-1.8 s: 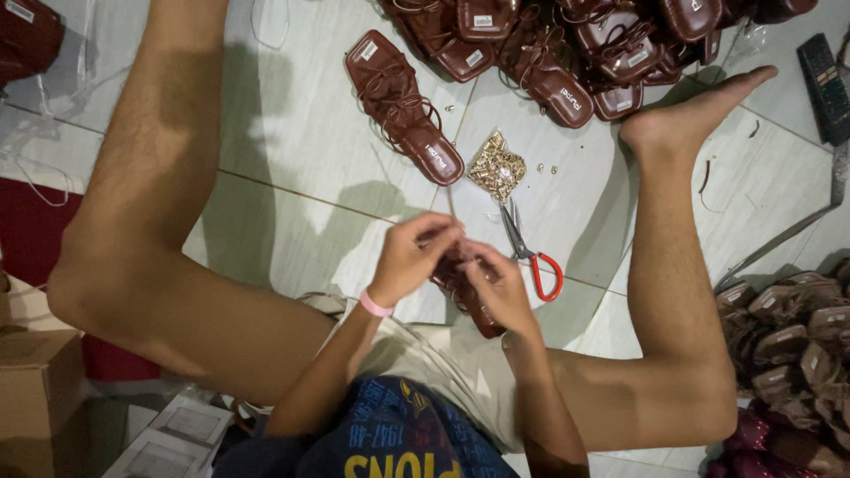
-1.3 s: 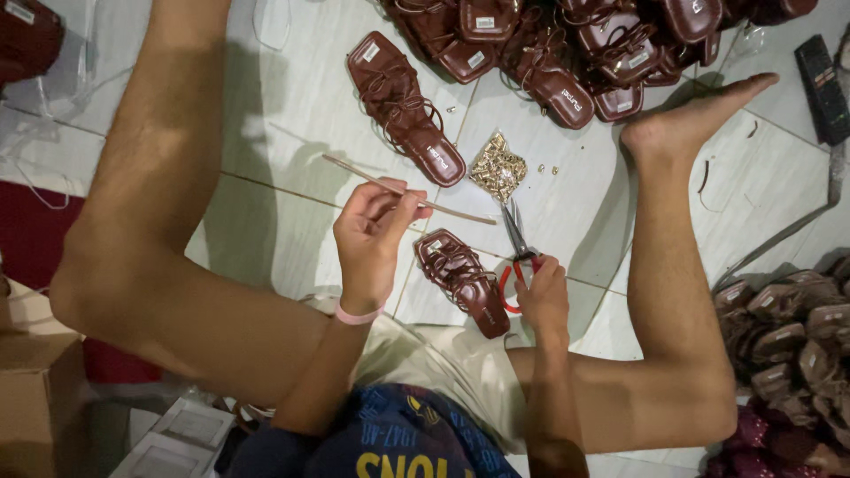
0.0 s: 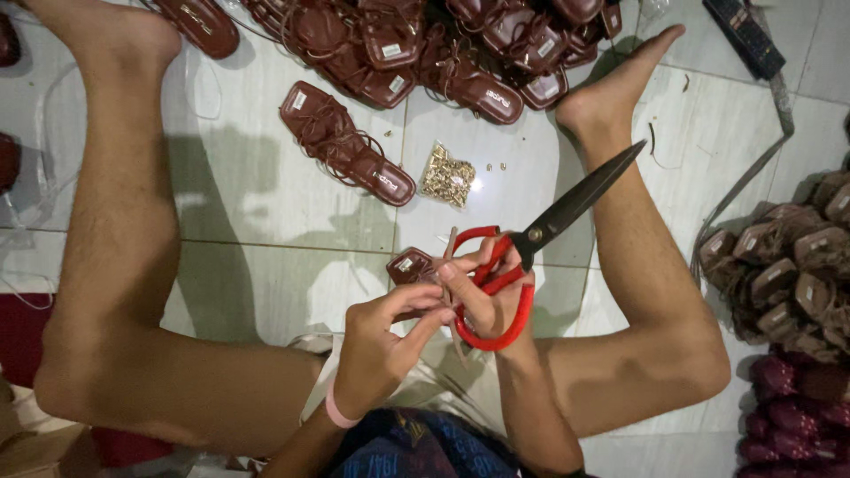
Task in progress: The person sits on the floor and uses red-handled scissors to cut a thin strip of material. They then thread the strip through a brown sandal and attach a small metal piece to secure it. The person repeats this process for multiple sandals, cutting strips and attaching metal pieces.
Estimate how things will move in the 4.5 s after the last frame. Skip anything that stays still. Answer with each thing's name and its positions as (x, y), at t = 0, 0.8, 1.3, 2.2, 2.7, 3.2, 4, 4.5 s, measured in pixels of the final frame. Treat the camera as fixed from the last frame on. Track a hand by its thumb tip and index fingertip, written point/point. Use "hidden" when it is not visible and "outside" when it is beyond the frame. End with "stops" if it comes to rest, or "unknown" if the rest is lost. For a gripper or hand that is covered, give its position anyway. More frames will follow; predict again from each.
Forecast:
red-handled scissors: (527, 243) (448, 301) (434, 260) (517, 179) (492, 225) (478, 336) (465, 319) (464, 320)
thin brown strip: (448, 292) (440, 267) (416, 223) (405, 228) (328, 208) (291, 165) (286, 162) (275, 157)
left hand: (445, 315)/(439, 293) (436, 296)/(433, 278) (421, 248)/(406, 205) (375, 252)/(362, 225) (376, 236)/(383, 227) (313, 206)/(332, 188) (315, 204)/(332, 186) (308, 204)/(324, 183)
right hand: (450, 269)/(482, 260) (461, 340)/(427, 277) (444, 293)/(403, 253) (462, 200)/(486, 198) (436, 243)/(454, 245) (658, 27)/outside (665, 19)/outside (668, 17)/outside

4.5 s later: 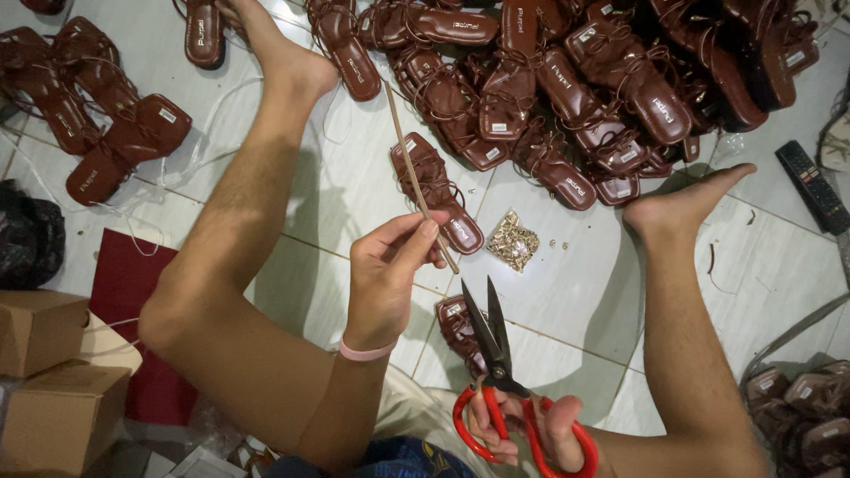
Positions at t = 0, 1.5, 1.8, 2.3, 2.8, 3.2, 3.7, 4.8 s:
red-handled scissors: (502, 381) (497, 374) (496, 371) (497, 368) (492, 371) (517, 372) (555, 327) (524, 308)
thin brown strip: (417, 186) (434, 189) (457, 199) (477, 209) (458, 201) (453, 229) (481, 228) (511, 232)
left hand: (430, 228)/(445, 216) (440, 245)/(447, 228) (452, 249)/(458, 230) (462, 277)/(467, 261) (463, 285)/(466, 271) (464, 295)/(470, 284) (472, 308)/(475, 296) (491, 294)/(491, 286)
right hand: (759, 162)/(690, 115) (765, 162)/(690, 128) (607, 308)/(543, 303) (540, 413)/(497, 413) (498, 395)/(490, 400) (536, 407)/(502, 395) (492, 321)/(518, 325) (499, 290)/(513, 299)

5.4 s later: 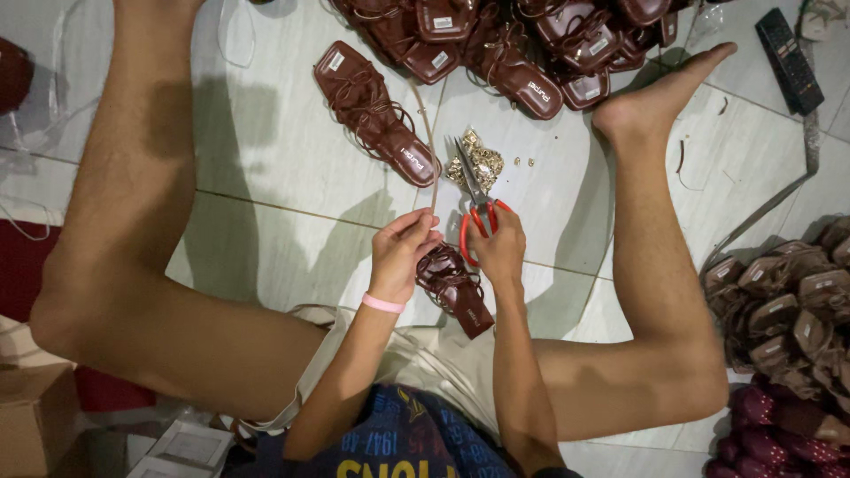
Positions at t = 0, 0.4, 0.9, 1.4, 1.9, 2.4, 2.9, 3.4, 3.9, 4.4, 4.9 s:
thin brown strip: (433, 153) (446, 149) (456, 157) (382, 174) (431, 174) (430, 158) (424, 164) (427, 175) (432, 177) (419, 173) (391, 178)
left hand: (425, 220)/(430, 214) (429, 214)/(430, 205) (431, 216)/(434, 207) (434, 218)/(433, 214) (429, 217)/(430, 215) (429, 222)/(425, 218) (429, 235)/(432, 232) (432, 227)/(427, 223) (426, 235)/(421, 228) (424, 233)/(424, 217) (418, 214)/(423, 209)
right hand: (471, 218)/(491, 204) (437, 223)/(442, 208) (444, 217)/(450, 210) (439, 218)/(450, 211) (448, 219)/(442, 220) (436, 225)/(442, 222) (446, 231)/(431, 233) (439, 229)/(442, 220) (434, 234)/(438, 227) (433, 237)/(438, 228) (435, 230)/(441, 223)

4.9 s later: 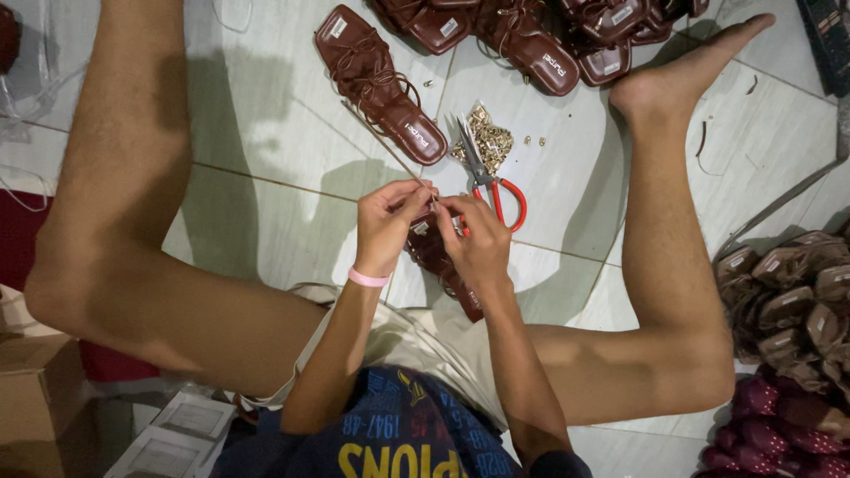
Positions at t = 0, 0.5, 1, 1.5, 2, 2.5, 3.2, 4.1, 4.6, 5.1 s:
red-handled scissors: (482, 177) (482, 177) (482, 177) (482, 177) (482, 177) (482, 177) (482, 177) (447, 260) (436, 255) (435, 250)
thin brown strip: (396, 153) (378, 158) (396, 157) (394, 162) (390, 172) (403, 162) (425, 137) (396, 92) (398, 84) (403, 86)
left hand: (423, 191)/(428, 186) (424, 194)/(429, 190) (426, 202)/(428, 197) (419, 204)/(420, 199) (434, 212)/(429, 202) (429, 213)/(429, 213) (424, 203)/(432, 202) (407, 176)/(413, 173) (396, 178)/(400, 174) (400, 179)/(401, 171)
right hand: (440, 208)/(447, 201) (440, 206)/(448, 200) (433, 211)/(439, 205) (435, 218)/(437, 221) (441, 216)/(450, 210) (445, 218)/(434, 223) (469, 209)/(472, 203) (496, 281)/(434, 292) (486, 268)/(424, 290) (480, 256)/(423, 288)

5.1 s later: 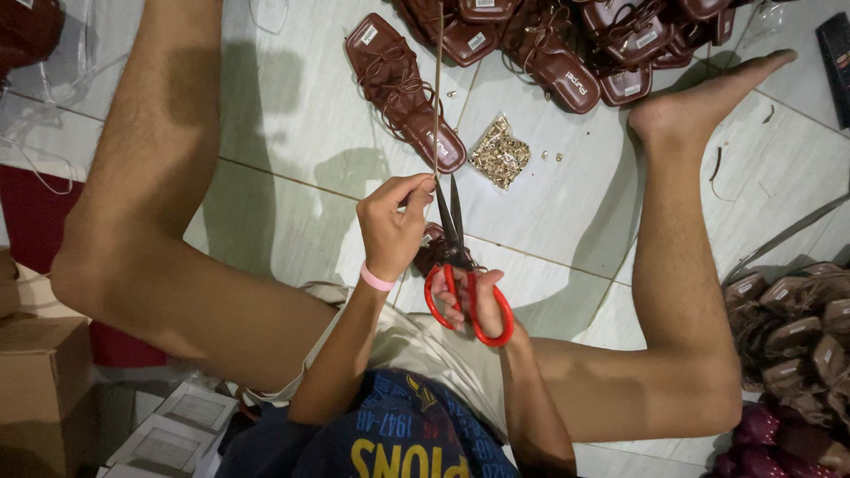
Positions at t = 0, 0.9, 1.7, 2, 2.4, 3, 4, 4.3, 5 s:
red-handled scissors: (457, 255) (453, 270) (450, 269) (452, 269) (451, 272) (452, 276) (462, 273) (454, 276) (454, 276)
thin brown strip: (438, 93) (438, 126) (455, 136) (467, 135) (466, 138) (473, 141) (480, 132) (467, 132) (473, 133)
left hand: (428, 183)/(429, 176) (420, 212)/(436, 193) (420, 224)/(439, 208) (421, 225)/(442, 209) (423, 226)/(442, 212) (425, 230)/(444, 221) (435, 214)/(446, 192) (445, 212)/(454, 202) (448, 215)/(451, 205)
right hand: (501, 264)/(440, 292) (451, 275)/(448, 287) (460, 286)/(443, 304) (461, 292)/(442, 308) (463, 288)/(441, 306) (453, 284)/(441, 312) (476, 298)/(452, 307) (486, 302)/(443, 310) (476, 303)/(447, 317)

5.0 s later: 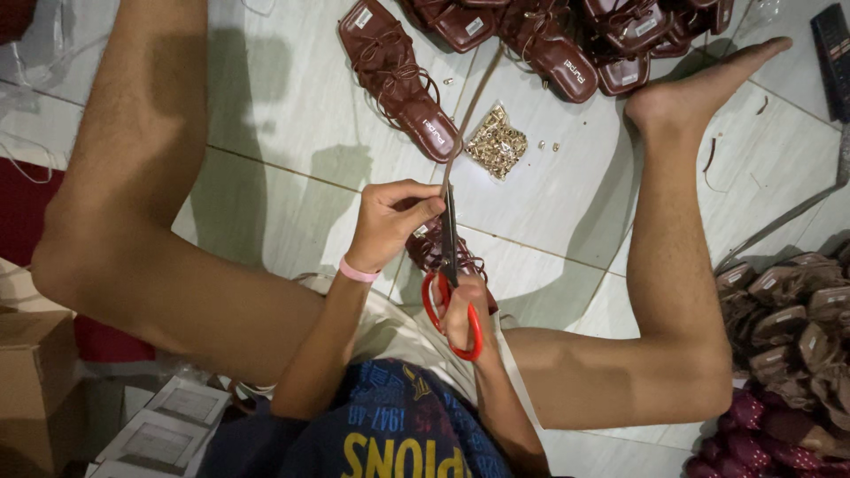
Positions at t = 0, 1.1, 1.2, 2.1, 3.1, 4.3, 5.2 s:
red-handled scissors: (449, 266) (483, 267) (528, 258) (494, 205) stops
thin brown strip: (467, 119) (439, 216) (430, 201) (442, 144) (402, 169) (399, 218) hidden
left hand: (442, 204)/(445, 194) (387, 222)/(406, 217) (393, 223)/(397, 217) (434, 216)/(435, 203) (436, 233)/(433, 215) (432, 249)/(442, 218) (246, 125)/(259, 119)
right hand: (471, 292)/(441, 308) (515, 276)/(472, 296) (571, 267)/(520, 271) (442, 234)/(451, 217) (448, 235)/(447, 232) (438, 243)/(434, 242) (446, 287)/(444, 291)

